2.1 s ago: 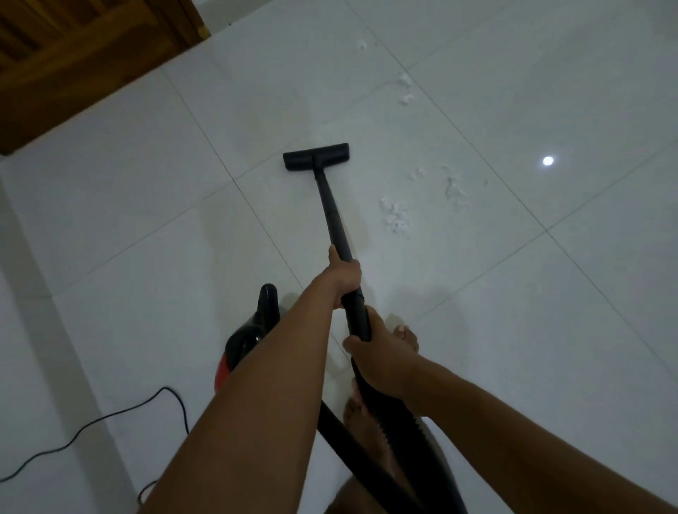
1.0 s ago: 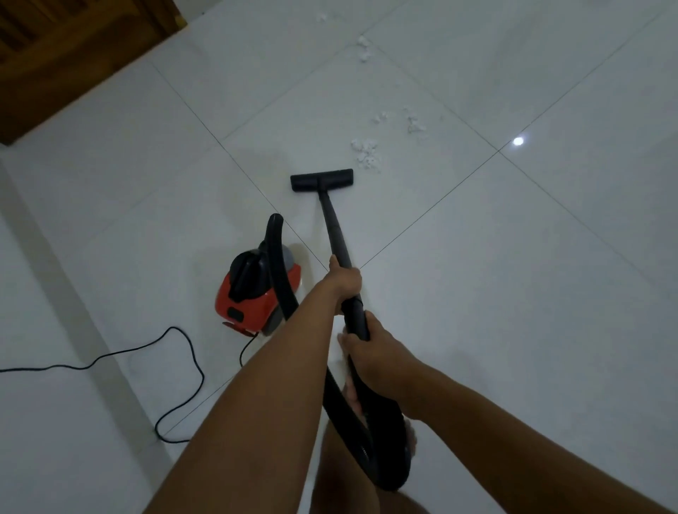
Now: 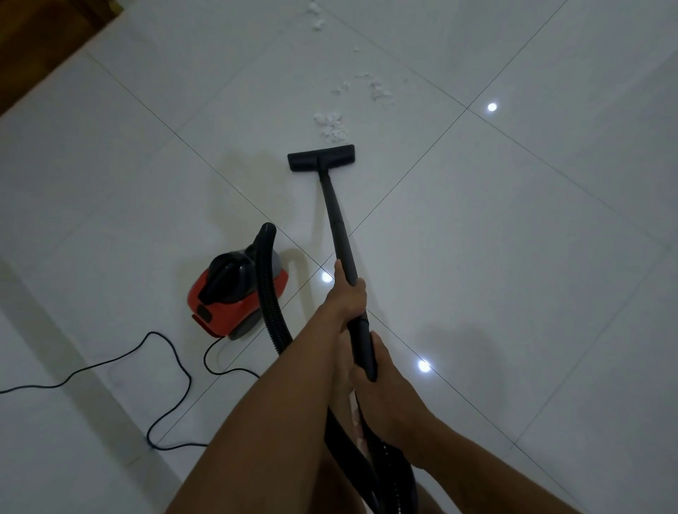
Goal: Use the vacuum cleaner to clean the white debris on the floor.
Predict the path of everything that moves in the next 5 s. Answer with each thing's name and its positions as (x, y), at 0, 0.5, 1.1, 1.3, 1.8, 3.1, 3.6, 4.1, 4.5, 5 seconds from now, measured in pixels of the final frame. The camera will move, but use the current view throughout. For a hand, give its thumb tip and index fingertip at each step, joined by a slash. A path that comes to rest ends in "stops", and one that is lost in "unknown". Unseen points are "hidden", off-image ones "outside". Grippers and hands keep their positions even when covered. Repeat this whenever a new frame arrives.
black vacuum wand with floor head and hose: (341, 240) (343, 248) (340, 236) (340, 228) (341, 189) (348, 102) (359, 71) (345, 40) (325, 8) outside
left hand: (360, 279)/(337, 258) (359, 288)/(337, 265) (357, 276)/(335, 255) (358, 267)/(337, 247) (362, 233)/(340, 217) (370, 143)/(347, 137) (381, 109)/(355, 106) (369, 80)/(344, 79) (351, 53)/(327, 54) (330, 28)/(308, 30)
right hand: (351, 361)/(364, 326) (348, 375)/(371, 331) (343, 355)/(365, 320) (343, 345)/(364, 314) (348, 295)/(361, 267) (361, 178)/(382, 164) (395, 142)/(395, 123) (381, 100)/(377, 87) (359, 59)/(360, 44) (333, 27)/(338, 14)

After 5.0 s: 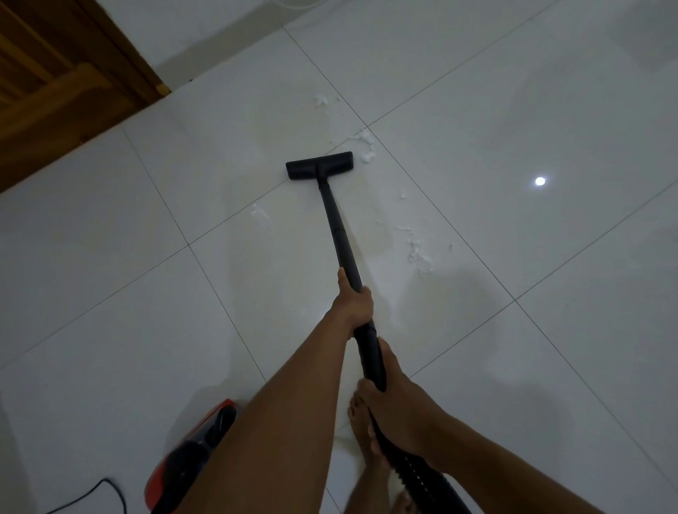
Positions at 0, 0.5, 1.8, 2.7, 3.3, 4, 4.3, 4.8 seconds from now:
black vacuum wand with floor head and hose: (343, 249) (331, 215) (337, 130) (334, 88) (313, 54) (315, 63) (327, 103) (333, 176)
left hand: (365, 287)/(340, 267) (352, 254)/(329, 237) (356, 173)/(334, 161) (352, 134)/(330, 123) (333, 101)/(312, 92) (334, 110)/(314, 102) (349, 149)/(326, 139) (356, 217)/(330, 201)
right hand: (359, 375)/(373, 328) (341, 330)/(354, 288) (353, 215)/(365, 190) (346, 142)/(348, 133) (322, 103)/(328, 97) (325, 117)/(331, 110) (343, 171)/(346, 155) (354, 271)/(355, 241)

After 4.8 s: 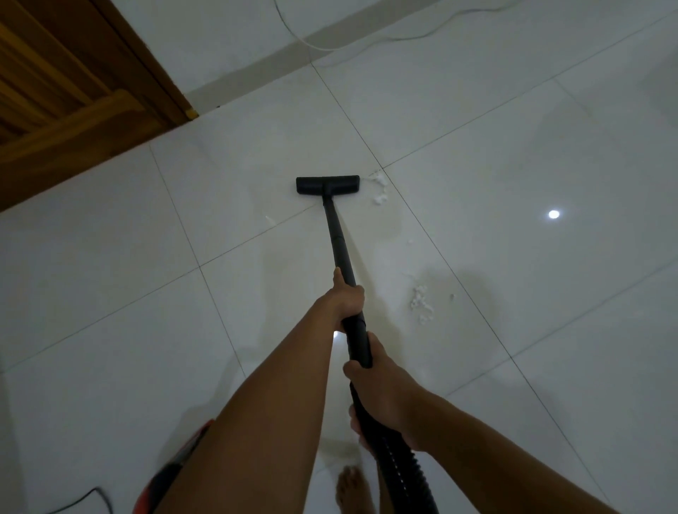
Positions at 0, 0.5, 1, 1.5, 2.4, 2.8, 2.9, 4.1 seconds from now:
black vacuum wand with floor head and hose: (341, 254) (340, 365) (360, 456) outside outside outside outside outside
left hand: (359, 290)/(337, 267) (361, 393)/(336, 361) (379, 477)/(351, 432) outside outside outside outside outside
right hand: (350, 364)/(355, 327) outside/(354, 468) outside outside outside outside outside outside

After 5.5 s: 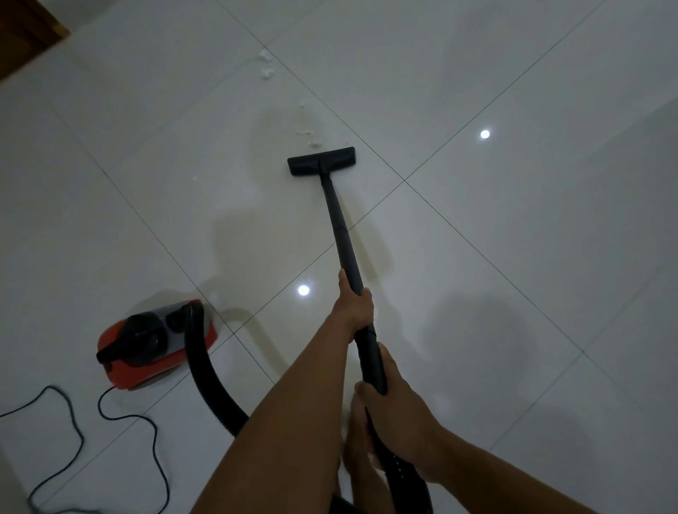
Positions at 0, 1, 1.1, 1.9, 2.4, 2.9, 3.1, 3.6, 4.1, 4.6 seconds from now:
black vacuum wand with floor head and hose: (346, 252) (377, 206) (391, 209) (395, 202) (353, 166) (334, 129) (330, 122) (321, 112) (302, 96) (291, 68)
left hand: (366, 290)/(340, 270) (392, 244)/(366, 227) (408, 248)/(381, 230) (415, 239)/(385, 227) (375, 205)/(346, 196) (357, 169)/(330, 163) (354, 160)/(329, 154) (347, 152)/(323, 149) (327, 136)/(302, 132) (317, 109)/(293, 107)
right hand: (357, 381)/(368, 337) (408, 310)/(407, 279) (434, 317)/(428, 280) (452, 307)/(435, 270) (404, 256)/(391, 228) (375, 206)/(377, 171) (373, 195)/(372, 161) (360, 183)/(359, 148) (333, 163)/(331, 132) (318, 124)/(318, 99)

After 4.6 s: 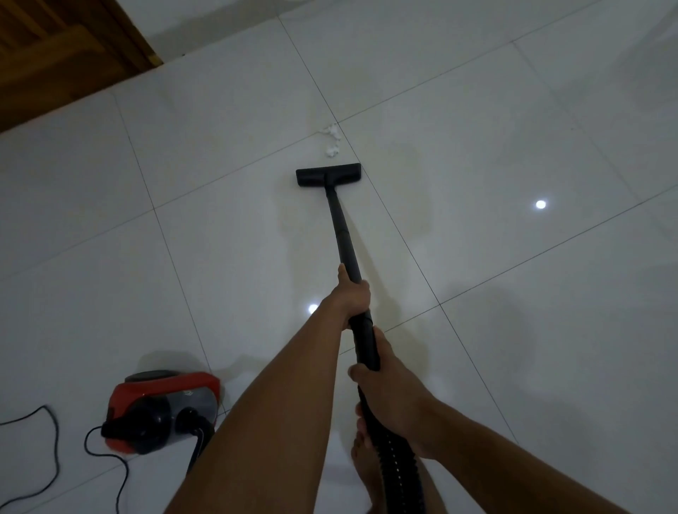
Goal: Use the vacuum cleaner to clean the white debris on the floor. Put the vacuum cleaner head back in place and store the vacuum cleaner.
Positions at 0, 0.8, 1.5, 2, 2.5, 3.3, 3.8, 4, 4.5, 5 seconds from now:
black vacuum wand with floor head and hose: (346, 252) (355, 177) (337, 113) (320, 69) (317, 63) (318, 74) (326, 131) (328, 175) (178, 298) outside
left hand: (363, 284)/(341, 262) (369, 218)/(347, 203) (354, 158)/(334, 148) (338, 115)/(321, 110) (333, 108)/(317, 102) (333, 121)/(321, 115) (341, 174)/(329, 165) (345, 213)/(332, 206) (260, 266)/(273, 270) outside
right hand: (353, 367)/(362, 319) (364, 262)/(368, 229) (336, 172)/(347, 159) (316, 115)/(328, 104) (310, 108)/(324, 97) (306, 123)/(320, 110) (321, 189)/(331, 173) (321, 247)/(325, 230) (22, 325)/(79, 335) outside

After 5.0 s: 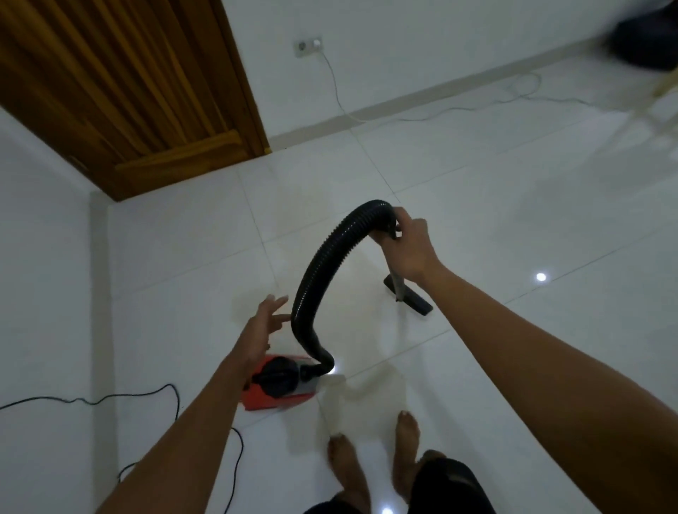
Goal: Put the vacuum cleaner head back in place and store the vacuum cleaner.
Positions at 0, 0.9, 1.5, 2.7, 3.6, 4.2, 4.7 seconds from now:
black vacuum wand with floor head and hose: (393, 260) (247, 335) (279, 314) (301, 329) (298, 331) (269, 310) (32, 191)
red and black vacuum canister: (280, 382) (280, 382) (280, 382) (273, 380) (274, 378) (254, 394) (164, 425)
left hand: (275, 297)/(294, 298) (272, 358)/(269, 333) (279, 336)/(274, 327) (273, 384)/(250, 374) (274, 387)/(255, 370) (254, 392)/(252, 375) (120, 412)/(126, 385)
right hand: (367, 229)/(376, 219) (201, 289)/(219, 284) (263, 399)/(302, 354) (280, 344)/(292, 335) (279, 346)/(289, 339) (243, 337)/(257, 324) (6, 273)/(38, 249)

